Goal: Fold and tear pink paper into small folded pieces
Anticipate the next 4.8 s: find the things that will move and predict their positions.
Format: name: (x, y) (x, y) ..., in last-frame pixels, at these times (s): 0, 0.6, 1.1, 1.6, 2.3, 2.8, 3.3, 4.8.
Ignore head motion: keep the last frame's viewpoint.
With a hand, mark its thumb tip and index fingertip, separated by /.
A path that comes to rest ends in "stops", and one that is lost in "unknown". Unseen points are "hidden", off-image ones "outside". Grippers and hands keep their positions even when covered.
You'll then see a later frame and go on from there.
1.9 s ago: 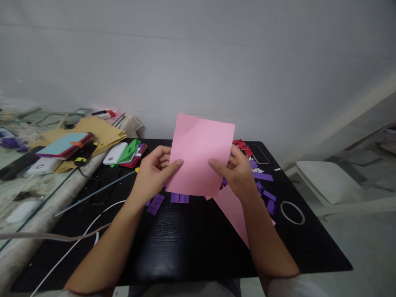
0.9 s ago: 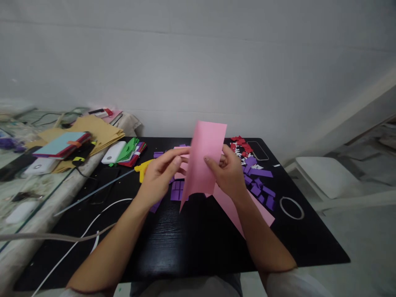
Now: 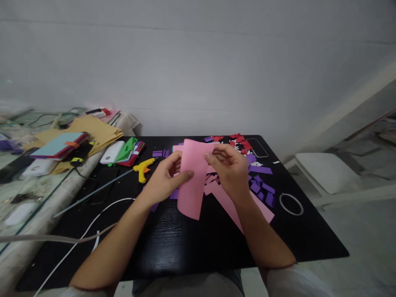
pink paper sheet: (193, 179) (184, 188) (182, 193) (180, 196) (178, 198) (177, 199) (176, 202) (179, 196)
left hand: (198, 172)/(195, 160) (188, 162)/(185, 163) (190, 164)/(187, 165) (191, 169)/(187, 169) (194, 170)/(188, 173) (194, 173)/(188, 174) (194, 177)/(190, 176) (193, 170)/(189, 172)
right hand: (203, 154)/(207, 149) (196, 161)/(198, 157) (192, 166)/(195, 159) (195, 171)/(196, 164) (194, 174)/(196, 167) (194, 179)/(195, 169) (195, 183)/(197, 173) (192, 172)/(195, 173)

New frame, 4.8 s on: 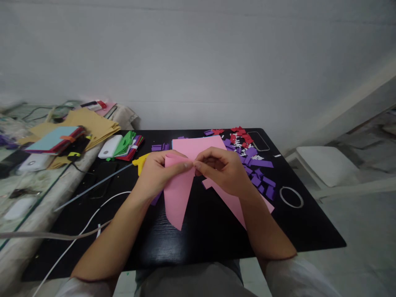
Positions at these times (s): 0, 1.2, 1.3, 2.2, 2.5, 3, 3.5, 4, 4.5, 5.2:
pink paper sheet: (178, 190) (181, 190) (181, 190) (185, 195) (186, 188) (188, 194) (193, 148) (193, 181) (201, 185) (203, 189)
left hand: (193, 164)/(189, 165) (192, 160)/(190, 161) (192, 160)/(190, 161) (177, 148)/(176, 151) (176, 147)/(178, 149) (194, 160)/(192, 163) (161, 146)/(155, 148) (187, 159)/(184, 161) (191, 161)/(187, 163) (187, 168)/(191, 158)
right hand: (192, 165)/(195, 166) (193, 164)/(196, 163) (192, 165)/(196, 163) (199, 156)/(202, 156) (201, 155)/(204, 155) (195, 160)/(197, 158) (235, 129)/(233, 134) (187, 169)/(190, 150) (190, 162)/(193, 154) (191, 164)/(196, 156)

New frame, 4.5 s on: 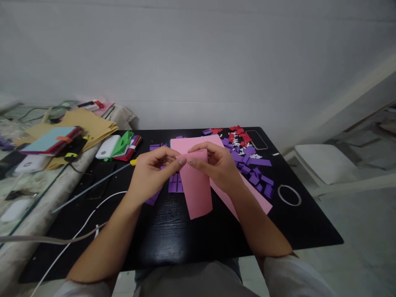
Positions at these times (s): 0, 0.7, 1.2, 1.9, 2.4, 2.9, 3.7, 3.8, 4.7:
pink paper sheet: (197, 184) (199, 188) (201, 192) (202, 192) (201, 192) (202, 193) (197, 182) (199, 186) (192, 176)
left hand: (187, 160)/(183, 162) (184, 167)/(187, 157) (182, 169)/(185, 161) (181, 170)/(184, 165) (181, 169)/(184, 166) (181, 170)/(184, 166) (178, 162)/(175, 167) (178, 161)/(175, 166) (172, 155)/(171, 160)
right hand: (186, 162)/(189, 153) (187, 163)/(192, 156) (187, 166)/(190, 157) (185, 169)/(189, 160) (184, 169)/(190, 161) (183, 168)/(189, 161) (194, 156)/(197, 150) (197, 154)/(200, 149) (193, 151)/(194, 155)

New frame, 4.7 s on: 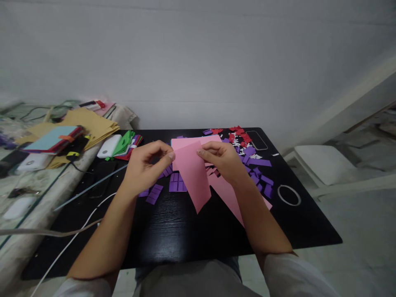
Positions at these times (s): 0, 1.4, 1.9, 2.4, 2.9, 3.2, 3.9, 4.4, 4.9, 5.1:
pink paper sheet: (194, 175) (188, 217) (183, 241) (189, 235) (188, 220) (187, 218) (187, 217) stops
left hand: (174, 154)/(173, 159) (164, 196)/(160, 203) (167, 220)/(163, 228) (159, 212)/(168, 212) (176, 214)/(178, 210) (175, 212)/(179, 210) (176, 227)/(188, 215) (181, 225)/(188, 214) (185, 222)/(188, 213) (184, 225)/(192, 215)
right hand: (195, 150)/(196, 154) (212, 204)/(213, 208) (191, 266)/(185, 244) (197, 229)/(191, 220) (196, 209)/(192, 208) (197, 206)/(192, 207) (199, 232)/(190, 228) (225, 231)/(216, 228) (202, 222)/(192, 210) (201, 220)/(193, 207)

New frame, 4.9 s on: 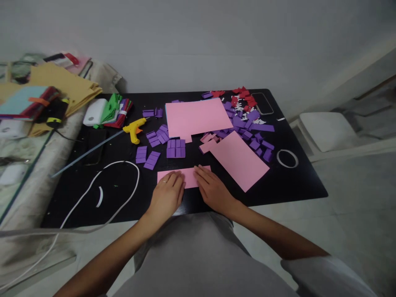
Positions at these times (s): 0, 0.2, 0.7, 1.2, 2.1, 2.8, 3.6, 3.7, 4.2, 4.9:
left hand: (183, 184)/(186, 177) (183, 187)/(190, 179) (163, 204)/(176, 191) (162, 198)/(170, 189) (172, 192)/(175, 191) (181, 185)/(177, 192) (163, 187)/(152, 196) (163, 187)/(152, 196) (163, 188)/(152, 197) (158, 189)/(155, 193)
right hand: (200, 184)/(190, 174) (199, 182)/(191, 172) (198, 182)/(189, 172) (194, 183)/(186, 181) (216, 181)/(216, 185) (199, 182)/(196, 184) (196, 186)/(196, 185) (198, 185)/(197, 185) (219, 182)/(218, 183) (187, 182)/(184, 171)

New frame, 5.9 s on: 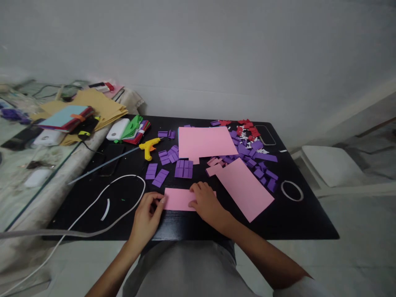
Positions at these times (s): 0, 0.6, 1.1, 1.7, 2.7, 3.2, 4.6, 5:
pink paper sheet: (190, 200) (192, 195) (192, 202) (196, 213) (187, 196) (176, 188) (182, 214) (183, 212)
left hand: (164, 199)/(164, 198) (168, 190)/(159, 180) (185, 188)/(186, 190) (191, 189)/(184, 173) (189, 195)/(189, 193) (189, 200)/(194, 185) (188, 189)/(186, 181) (186, 191)/(187, 182)
right hand: (192, 202)/(190, 194) (193, 192)/(195, 189) (199, 182)/(200, 182) (197, 184)/(191, 179) (198, 189)/(195, 186) (200, 193)/(198, 186) (194, 183)/(192, 180) (194, 184)/(191, 179)

